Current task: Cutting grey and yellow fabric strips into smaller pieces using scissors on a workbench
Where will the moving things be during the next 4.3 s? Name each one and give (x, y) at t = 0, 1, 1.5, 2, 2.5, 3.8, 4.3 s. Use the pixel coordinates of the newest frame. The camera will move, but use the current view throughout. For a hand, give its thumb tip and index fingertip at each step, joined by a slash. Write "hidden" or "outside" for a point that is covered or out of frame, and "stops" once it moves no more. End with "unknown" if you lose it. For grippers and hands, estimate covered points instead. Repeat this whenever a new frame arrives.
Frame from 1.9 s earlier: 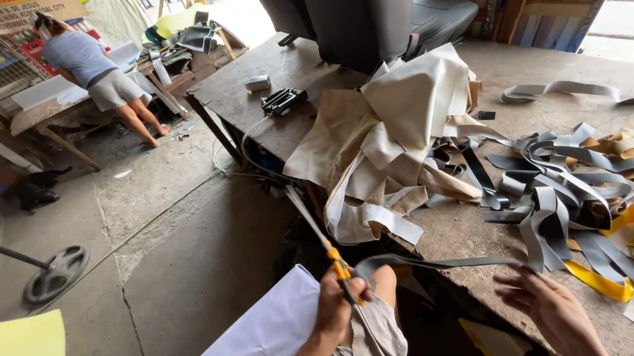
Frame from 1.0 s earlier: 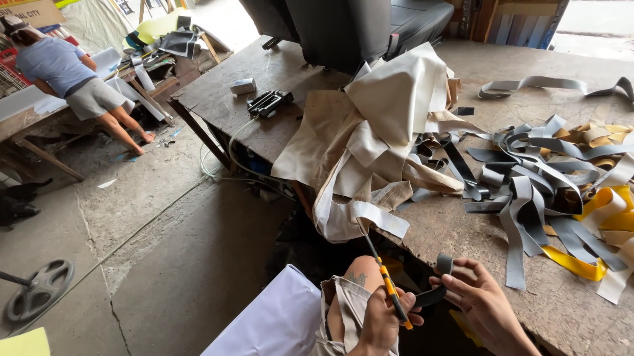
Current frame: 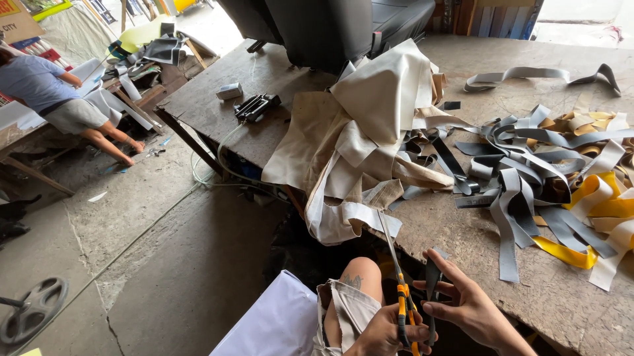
orange-handled scissors: (401, 282) (404, 300) (426, 310) (435, 299) stops
dark grey fabric strip: (432, 282) (464, 263) (481, 253) (497, 255) (481, 250) (472, 248) (472, 250)
left hand: (428, 325)/(420, 320) (416, 350)/(412, 330) outside/(427, 348) (434, 349)/(428, 336) (432, 347)/(425, 336) (426, 346)/(423, 337) (420, 346)/(418, 338)
right hand: (425, 308)/(428, 249) (468, 263)/(486, 226) (486, 252)/(504, 248) (488, 267)/(501, 233) (467, 269)/(484, 226) (463, 275)/(481, 225) (463, 275)/(491, 223)

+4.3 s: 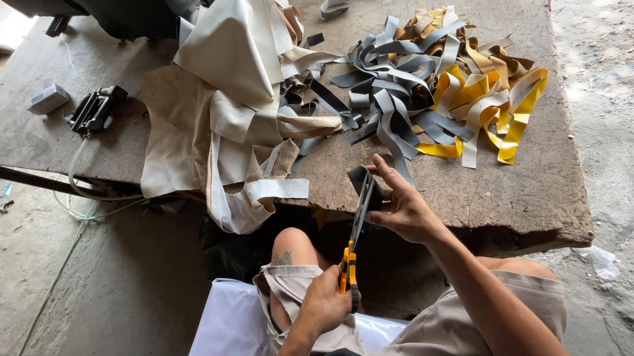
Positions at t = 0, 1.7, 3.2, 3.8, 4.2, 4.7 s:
orange-handled scissors: (351, 247) (345, 238) hidden (346, 238) (346, 241) (334, 235)
dark grey fabric strip: (367, 190) (371, 256) (382, 228) (366, 247) (366, 261) (357, 269)
left hand: (355, 296)/(351, 288) (362, 282)/(357, 261) unknown
right hand: (367, 217)/(375, 157) (392, 260)/(373, 226) (386, 238)/(385, 223) (374, 248)/(373, 239) (371, 256)/(366, 248) (367, 271)/(358, 250)

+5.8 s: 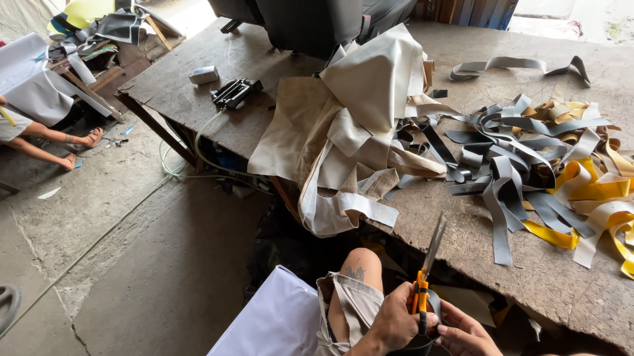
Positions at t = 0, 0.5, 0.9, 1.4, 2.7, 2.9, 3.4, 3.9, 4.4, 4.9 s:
orange-handled scissors: (423, 278) (429, 284) (428, 281) (418, 279) (415, 271) (413, 269) (419, 276) (416, 277) (430, 288) (389, 246)
dark grey fabric strip: (435, 311) (437, 313) (435, 313) (429, 315) (433, 316) (432, 319) (434, 322) (426, 314) (434, 327) (400, 270)
left hand: (436, 317)/(427, 301) (438, 322)/(430, 305) (434, 319)/(428, 303) (429, 315)/(421, 302) (435, 313)/(424, 299) (435, 311)/(422, 299) (434, 317)/(423, 303) (424, 315)/(418, 300) (430, 315)/(423, 305) (399, 278)/(391, 269)
right hand: (441, 328)/(433, 300) (444, 328)/(433, 300) (444, 327)/(435, 301) (437, 328)/(432, 303) (437, 320)/(426, 299) (438, 320)/(427, 300) (435, 323)/(423, 303) (422, 326)/(422, 299) (438, 328)/(427, 300) (437, 317)/(448, 289)

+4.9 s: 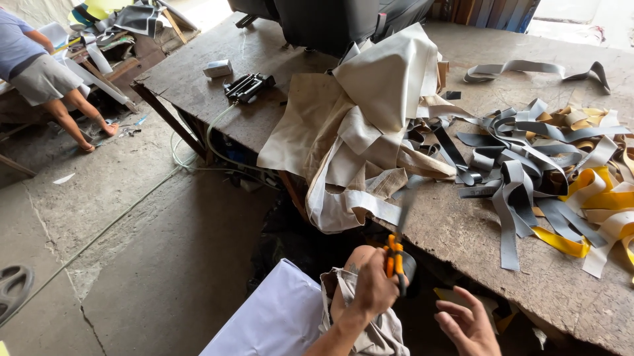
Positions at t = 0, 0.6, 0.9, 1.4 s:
orange-handled scissors: (396, 244) (426, 278) (428, 279) (419, 281)
dark grey fabric strip: (407, 269) (433, 313) (430, 323) (429, 321)
left hand: (405, 277)/(398, 267) (423, 309)/(419, 294) stops
right hand: (442, 318)/(454, 292) (422, 331)/(439, 287) (433, 331)/(439, 287) (437, 337)/(423, 307)

